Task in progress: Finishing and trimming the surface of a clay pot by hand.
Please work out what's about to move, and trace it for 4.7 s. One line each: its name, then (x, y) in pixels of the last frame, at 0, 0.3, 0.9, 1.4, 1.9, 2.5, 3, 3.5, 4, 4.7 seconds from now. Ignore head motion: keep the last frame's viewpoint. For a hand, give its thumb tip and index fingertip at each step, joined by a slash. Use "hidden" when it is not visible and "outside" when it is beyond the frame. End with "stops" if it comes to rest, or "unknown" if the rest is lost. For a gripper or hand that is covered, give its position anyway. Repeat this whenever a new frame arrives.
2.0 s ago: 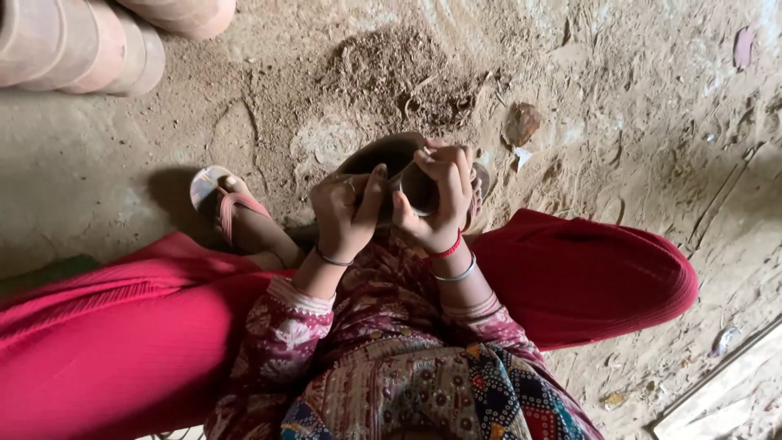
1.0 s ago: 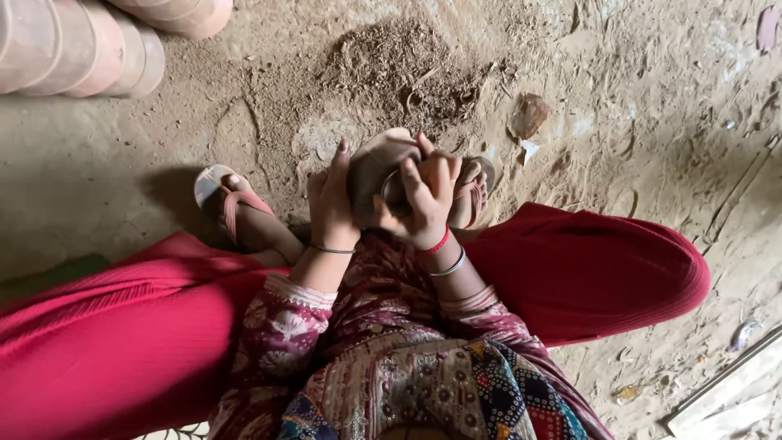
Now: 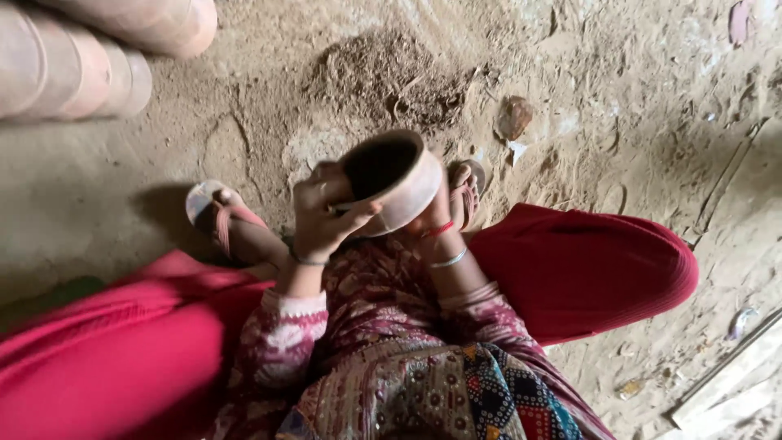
pinkish clay bowl: (391, 182) (391, 165) (368, 171) (380, 186) (366, 180) (376, 197) (347, 162) (345, 161) (374, 182) (363, 180)
metal ring scraper: (427, 169) (447, 154) (404, 187) (418, 221) (395, 215) (437, 158) (405, 151) (404, 162) (446, 157) (417, 156)
left hand: (378, 199)/(371, 194) (374, 168)/(376, 184) (360, 168)/(356, 203) (333, 161)/(333, 209) (307, 152)/(332, 151) (337, 229)/(365, 180) (370, 225)/(366, 157) (384, 204)/(394, 178) (331, 188)/(361, 192) (402, 240)/(403, 205)
right hand: (452, 139)/(433, 118) (458, 168)/(457, 120) (376, 196)/(405, 148) (395, 242)/(402, 200) (375, 221)/(394, 183) (461, 166)/(433, 121) (412, 180)/(402, 128) (412, 180)/(399, 132) (475, 171)/(433, 133) (439, 176)/(409, 133)

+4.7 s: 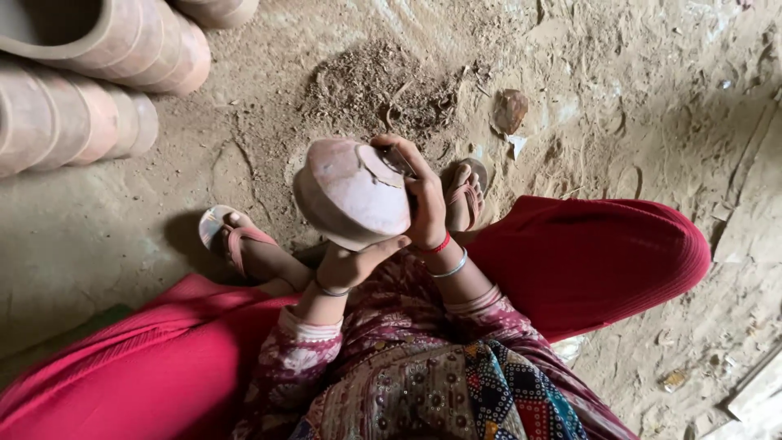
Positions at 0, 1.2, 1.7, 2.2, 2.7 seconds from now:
pinkish clay bowl: (353, 192) (357, 182) (367, 211) (347, 190) (333, 189)
metal ring scraper: (395, 160) hidden (427, 193) (407, 194) (434, 167)
left hand: (400, 243)/(394, 209) (386, 220)/(389, 192) (359, 273)/(364, 192) (396, 233)/(382, 193) (329, 235)/(313, 148)
right hand: (418, 176)/(384, 140) (424, 161)/(382, 144) (442, 165)/(385, 143) (409, 165)/(360, 141) (463, 145)/(427, 114)

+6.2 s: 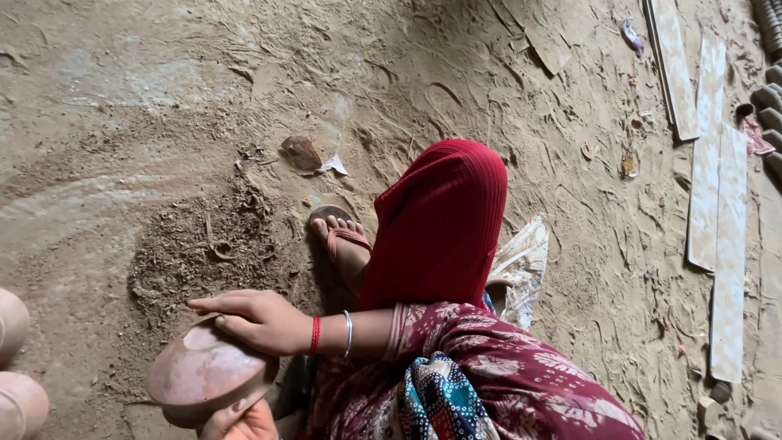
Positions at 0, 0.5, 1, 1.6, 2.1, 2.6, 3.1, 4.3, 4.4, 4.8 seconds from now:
pinkish clay bowl: (211, 373) hidden hidden (233, 338) (211, 334) (194, 338) (211, 330) (226, 333) (233, 331) (281, 317)
metal ring scraper: hidden (217, 339) (209, 317) (242, 309) (270, 302) (254, 365) (258, 346) (282, 350) (275, 356) (270, 300)
right hand: (222, 328)/(192, 304) (223, 368)/(187, 330) (220, 325)/(191, 324) (268, 274)/(243, 241) (277, 320)/(257, 266) (254, 373)/(229, 333) (253, 370)/(235, 322) (281, 347)/(248, 310) (280, 357)/(248, 325) (281, 250)/(249, 262)

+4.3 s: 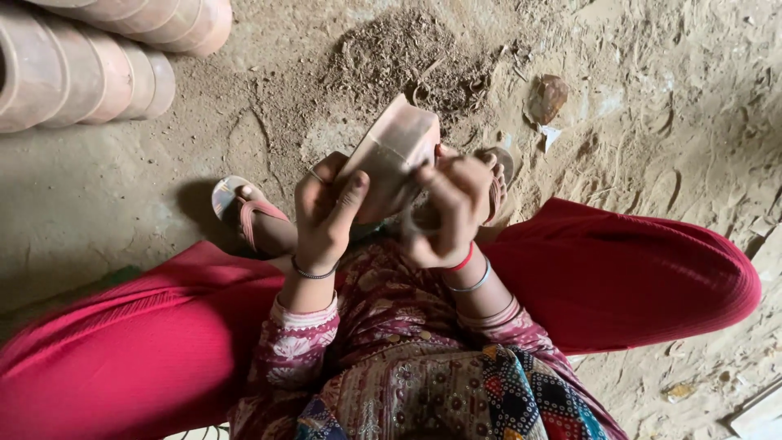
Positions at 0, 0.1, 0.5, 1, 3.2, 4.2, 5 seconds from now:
pinkish clay bowl: (391, 158) (392, 161) (420, 193) (401, 180) hidden hidden hidden
metal ring scraper: (423, 219) (412, 216) (447, 174) (484, 131) (385, 163) (384, 173) (369, 162)
gray-brown clay bowl: hidden hidden hidden hidden hidden outside (325, 118)
left hand: (366, 184)/(366, 187) (365, 181)/(368, 190) (410, 221)/(382, 232) (422, 204)/(406, 228) outside outside (356, 126)/(352, 128)
right hand: (421, 215)/(441, 164) (408, 220)/(428, 173) (463, 147)/(428, 126) (497, 141)/(477, 103) (408, 158)/(387, 131) (398, 164)/(373, 144) (376, 155)/(370, 137)

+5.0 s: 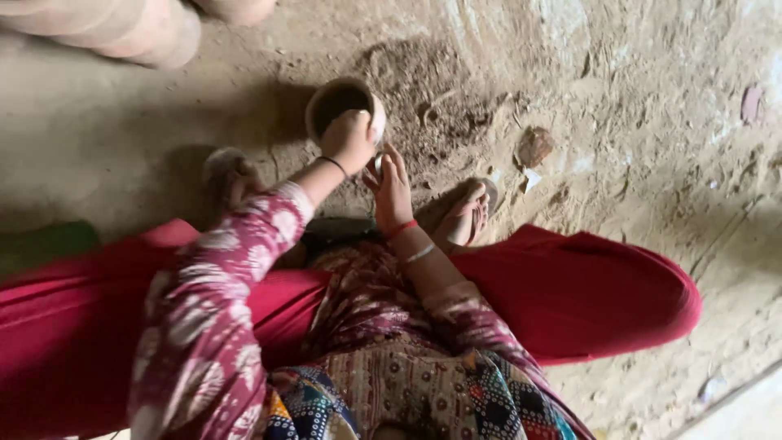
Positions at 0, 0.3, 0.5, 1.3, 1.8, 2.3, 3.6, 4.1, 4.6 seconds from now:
gray-brown clay bowl: (345, 114) (371, 125) (370, 130) (370, 136) (363, 133) (380, 136) (380, 114) (378, 124) (369, 122)
left hand: (372, 129)/(367, 130) (401, 146)/(398, 136) (389, 160)/(392, 132) (378, 177)/(389, 157) (385, 170)/(387, 134) (345, 129)/(347, 117) (370, 153)/(372, 152) (368, 146)/(365, 152) (376, 153)/(380, 149)
right hand: (390, 159)/(385, 142) (413, 154)/(409, 143) (408, 154)/(410, 141) (397, 98)/(396, 74) (399, 103)/(409, 84) (314, 139)/(317, 139) (318, 146)/(330, 142) (372, 176)/(371, 173) (346, 203)/(348, 193)

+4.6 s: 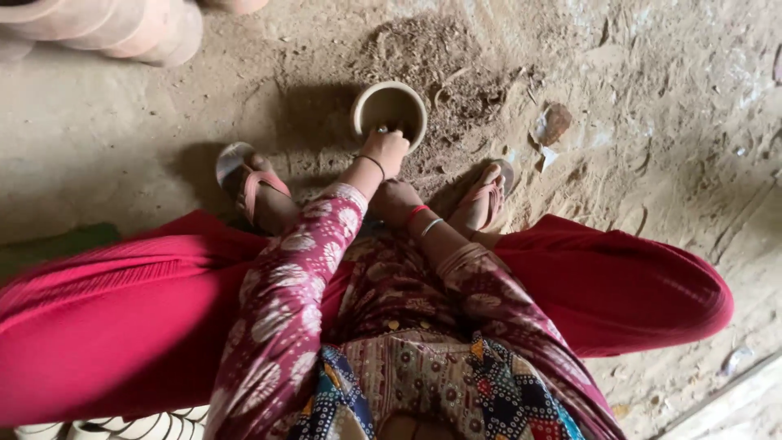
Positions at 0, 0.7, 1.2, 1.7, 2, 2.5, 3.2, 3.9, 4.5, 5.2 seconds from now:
metal ring scraper: hidden hidden hidden hidden hidden (445, 166) (432, 184) (432, 176) (446, 161) hidden
gray-brown clay bowl: (390, 119) (387, 111) (387, 113) (391, 99) (398, 117) (420, 173) (412, 160) (416, 140) (413, 127) (461, 175)
left hand: (398, 152)/(401, 147) (394, 140)/(392, 143) (393, 159)/(406, 143) (403, 126)/(392, 125) (400, 96)/(392, 115) (417, 151)/(423, 163) (379, 127)/(393, 141) (377, 112)/(384, 139) (409, 133)/(412, 155) (428, 175)/(423, 177)
right hand: (369, 206)/(370, 195) (421, 162)/(420, 158) (417, 86)/(418, 67) (388, 101)/(384, 79) (472, 129)/(484, 100) (418, 178)/(452, 125) (409, 197)/(433, 153) (397, 188)/(437, 137) (422, 175)/(456, 124) (504, 149)/(478, 115)

